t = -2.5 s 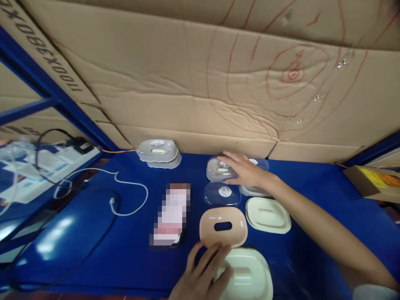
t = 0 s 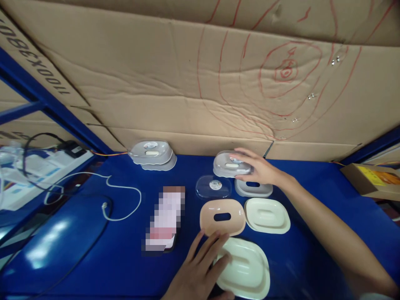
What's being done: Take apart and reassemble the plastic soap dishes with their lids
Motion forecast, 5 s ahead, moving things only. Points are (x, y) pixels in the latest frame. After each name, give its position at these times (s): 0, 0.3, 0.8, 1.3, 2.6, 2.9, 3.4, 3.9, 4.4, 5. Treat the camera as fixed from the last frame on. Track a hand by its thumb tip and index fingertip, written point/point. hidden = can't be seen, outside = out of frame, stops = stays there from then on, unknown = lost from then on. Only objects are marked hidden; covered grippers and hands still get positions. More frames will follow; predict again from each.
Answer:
peach slotted soap dish tray: (223, 217) (223, 217) (223, 207) (224, 199) (220, 184) (222, 184) (222, 184) (222, 184) (220, 183) (225, 207)
cream soap dish base: (241, 268) (241, 267) (239, 251) (237, 238) (222, 221) (222, 221) (225, 221) (222, 215) (222, 215) (224, 226)
clear lid with sticker: (213, 187) (213, 187) (213, 187) (216, 174) (211, 164) (218, 163) stops
grey slotted soap dish tray: (232, 167) (292, 172) (284, 173) (284, 171) stops
clear lid with sticker: (233, 162) (293, 168) (285, 169) stops
left hand: (232, 291)/(228, 256) (230, 287)/(229, 255) (223, 266)/(232, 243) (224, 251)/(231, 231) (229, 190)/(220, 169) (232, 186)/(223, 167) (235, 216)/(233, 188) (233, 230)/(232, 202) (220, 232)/(226, 195) (220, 230)/(226, 198)
right hand: (238, 177)/(229, 157) (296, 178)/(296, 160) (286, 181)/(285, 162) (285, 179)/(286, 161) (261, 214)/(254, 188) (251, 185)/(249, 166) (261, 203)/(255, 182) (254, 224)/(248, 201) (230, 194)/(224, 192) (240, 226)/(231, 222)

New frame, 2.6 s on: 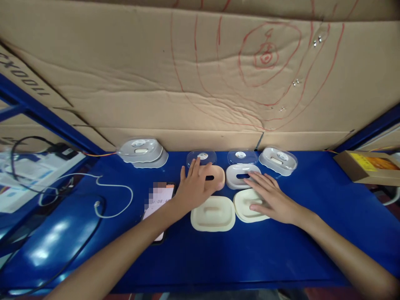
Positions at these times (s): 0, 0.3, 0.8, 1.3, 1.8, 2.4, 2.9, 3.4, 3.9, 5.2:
peach slotted soap dish tray: (210, 178) (212, 177) (212, 177) (212, 177) (210, 177) (213, 199) (211, 204) (209, 205) (207, 203) (207, 202)
cream soap dish base: (213, 213) (213, 213) (215, 213) (213, 208) (214, 208) (216, 218) (216, 223) (215, 224) hidden hidden
clear lid with sticker: (201, 158) (209, 157) (211, 158) (211, 158) (211, 158) (211, 158) (211, 158) (211, 158) (211, 158) (219, 178)
left hand: (219, 183)/(210, 163) (222, 179)/(214, 161) (224, 208)/(222, 181) (222, 221)/(222, 195) (211, 224)/(215, 189) (211, 222)/(215, 191) (209, 225)/(214, 190) (209, 223)/(214, 193) (208, 226)/(206, 182) (206, 223)/(210, 188)
right hand: (251, 205)/(244, 180) (241, 177)/(239, 159) (250, 194)/(243, 174) (243, 215)/(237, 193) (220, 187)/(214, 186) (227, 217)/(219, 214) (229, 221)/(215, 219) (229, 221)/(214, 219) (222, 222)/(210, 216) (221, 194)/(214, 173)

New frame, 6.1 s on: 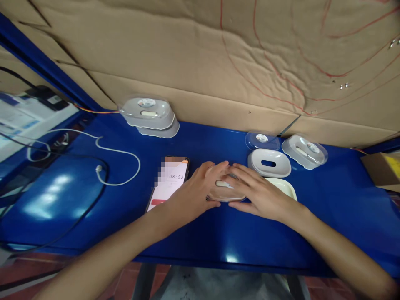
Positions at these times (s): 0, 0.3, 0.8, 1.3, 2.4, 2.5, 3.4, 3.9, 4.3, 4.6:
peach slotted soap dish tray: (226, 188) (227, 190) (227, 190) (226, 191) (225, 187) (226, 176) (232, 141) stops
clear lid with sticker: (226, 184) (227, 187) (227, 187) (225, 187) (225, 184) (226, 173) (232, 136) stops
grey slotted soap dish tray: (269, 163) (269, 163) (269, 163) (269, 163) (269, 163) (269, 163) (269, 167) (260, 171) (252, 194) (250, 198)
cream soap dish base: (277, 192) (277, 192) (277, 192) (277, 192) (277, 192) (277, 192) (273, 201) (259, 208) (251, 212) hidden
left hand: (217, 203)/(229, 164) (218, 204)/(230, 167) (219, 205)/(227, 165) (219, 202)/(228, 167) (219, 199)/(229, 165) (218, 195)/(229, 161) (231, 211)/(243, 189) (239, 240)/(248, 220) (236, 214)/(255, 201) (234, 215)/(246, 190)
right hand: (232, 203)/(223, 180) (232, 204)/(222, 182) (235, 208)/(224, 182) (231, 205)/(222, 183) (233, 203)/(224, 179) (233, 190)/(226, 167) (265, 198)/(255, 181) (268, 186)/(262, 180) (263, 212)/(255, 206) (252, 220)/(246, 210)

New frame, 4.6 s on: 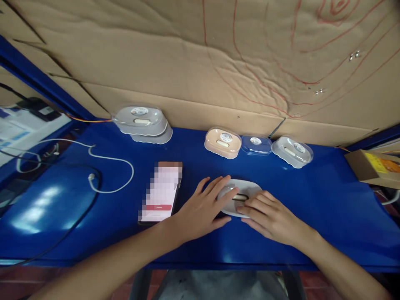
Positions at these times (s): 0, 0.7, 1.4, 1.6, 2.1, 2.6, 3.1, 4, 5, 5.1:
grey slotted soap dish tray: (240, 197) (234, 202) (233, 203) (234, 204) (234, 204) (238, 213) (239, 215) (241, 209) (258, 160) (260, 152)
clear lid with sticker: (256, 144) (256, 144) (256, 144) (255, 144) (268, 173) (238, 207) (239, 210) (241, 205) (259, 155) (260, 148)
left hand: (227, 215)/(238, 190) (227, 225)/(237, 192) (224, 223)/(236, 193) (224, 224)/(236, 193) (223, 224)/(236, 192) (227, 231)/(234, 185) (231, 236)/(240, 188) (228, 227)/(237, 187) (229, 212)/(237, 186) (228, 211)/(237, 188)
right hand: (244, 219)/(238, 209) (241, 221)/(234, 216) (255, 176)/(254, 160) (255, 173)/(258, 154) (256, 182)/(266, 158) (238, 236)/(230, 204) (235, 231)/(228, 204) (244, 229)/(233, 203) (251, 195)/(250, 173) (250, 190)/(251, 169)

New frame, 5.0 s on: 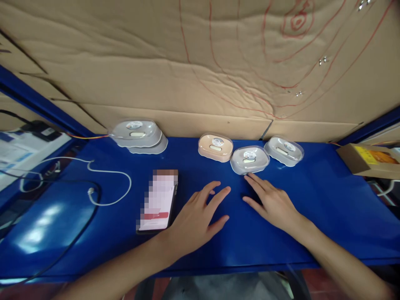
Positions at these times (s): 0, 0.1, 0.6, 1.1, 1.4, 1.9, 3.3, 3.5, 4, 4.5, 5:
grey slotted soap dish tray: (249, 162) (250, 154) (250, 149) stops
clear lid with sticker: (250, 157) (250, 150) (250, 145) stops
grey slotted soap dish tray: (284, 152) (284, 152) (283, 152) (259, 193) (239, 216) (236, 210) (238, 217) (242, 219) (247, 199) (244, 198) (242, 236)
clear lid with sticker: (285, 148) (285, 148) (284, 148) (261, 188) (244, 203) (238, 201) (242, 172) stops
cream soap dish base: hidden hidden hidden hidden hidden hidden (237, 239) (240, 243) (240, 254) (239, 248) (241, 259)
left hand: (224, 214)/(230, 188) (223, 214)/(230, 190) (221, 214)/(229, 196) (229, 228)/(233, 193) (229, 244)/(237, 197) (224, 230)/(231, 191) (229, 246)/(230, 192) (225, 250)/(236, 200) (221, 283)/(227, 241) (226, 278)/(230, 241) (227, 260)/(251, 244)
right hand: (246, 196)/(244, 175) (245, 191)/(244, 170) (282, 161)/(290, 145) (270, 208)/(265, 188) (261, 221)/(252, 196) (251, 230)/(240, 203) (245, 242)/(231, 211) (251, 235)/(236, 209) (251, 219)/(241, 195) (249, 222)/(238, 201) (254, 273)/(237, 232)

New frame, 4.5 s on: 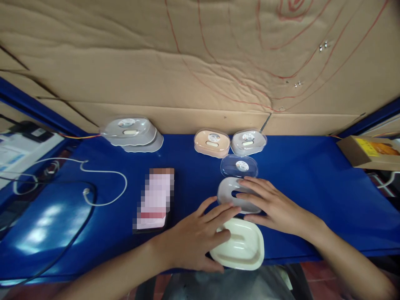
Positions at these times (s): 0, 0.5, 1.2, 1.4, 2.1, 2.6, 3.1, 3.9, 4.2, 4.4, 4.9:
grey slotted soap dish tray: (241, 195) (240, 233) (232, 209) (230, 210) (229, 210) (229, 204) (228, 203) (228, 203) (226, 196) (226, 197) (256, 169)
clear lid with sticker: (239, 167) (239, 167) (239, 167) (238, 168) (234, 196) (230, 199) (228, 199) (228, 198) (226, 193) (226, 193) (257, 165)
cream soap dish base: (238, 244) (239, 255) hidden hidden hidden hidden hidden hidden hidden hidden hidden
left hand: (225, 274)/(228, 238) (226, 256)/(249, 240) (224, 228)/(229, 220) (225, 232)/(225, 223) (223, 227)/(239, 203) (221, 218)/(233, 195) (222, 219)/(229, 189) (222, 218)/(231, 191) (220, 211)/(229, 187) (221, 213)/(228, 188) (220, 215)/(231, 195)
right hand: (247, 219)/(236, 197) (252, 268)/(235, 229) (244, 211)/(236, 192) (250, 185)/(249, 167) (246, 211)/(242, 189) (242, 220)/(236, 200) (241, 218)/(231, 197) (240, 221)/(230, 196) (238, 212)/(226, 189) (238, 216)/(227, 191) (266, 181)/(262, 162)

